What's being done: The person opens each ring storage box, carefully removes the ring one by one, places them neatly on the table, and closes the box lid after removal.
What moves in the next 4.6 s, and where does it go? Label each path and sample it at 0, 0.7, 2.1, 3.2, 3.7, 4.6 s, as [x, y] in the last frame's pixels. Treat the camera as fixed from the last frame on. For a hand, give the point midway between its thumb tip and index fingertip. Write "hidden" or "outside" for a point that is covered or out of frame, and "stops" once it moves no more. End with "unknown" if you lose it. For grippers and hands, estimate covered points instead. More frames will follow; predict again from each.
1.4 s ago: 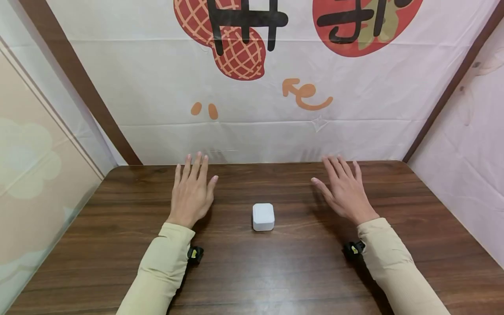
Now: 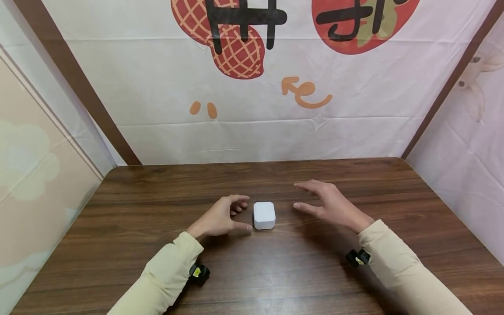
left hand: [240, 212] [249, 219] stops
right hand: [284, 195] [266, 211] [258, 210] [259, 200] [259, 199] [262, 213]

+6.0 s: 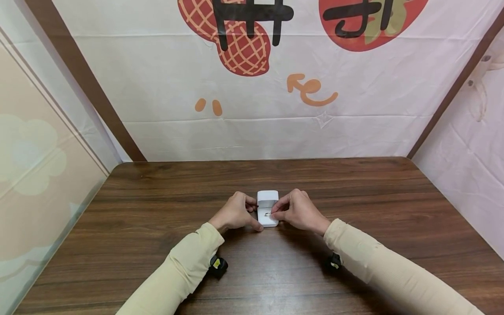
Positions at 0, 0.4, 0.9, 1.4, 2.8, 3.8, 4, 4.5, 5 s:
small metal ring: [269, 214] [269, 215] [274, 217] [275, 246] [272, 251] stops
right hand: [262, 215] [262, 216] [265, 217] [268, 241] [268, 225] [262, 200] [262, 201] [262, 207] [263, 214]

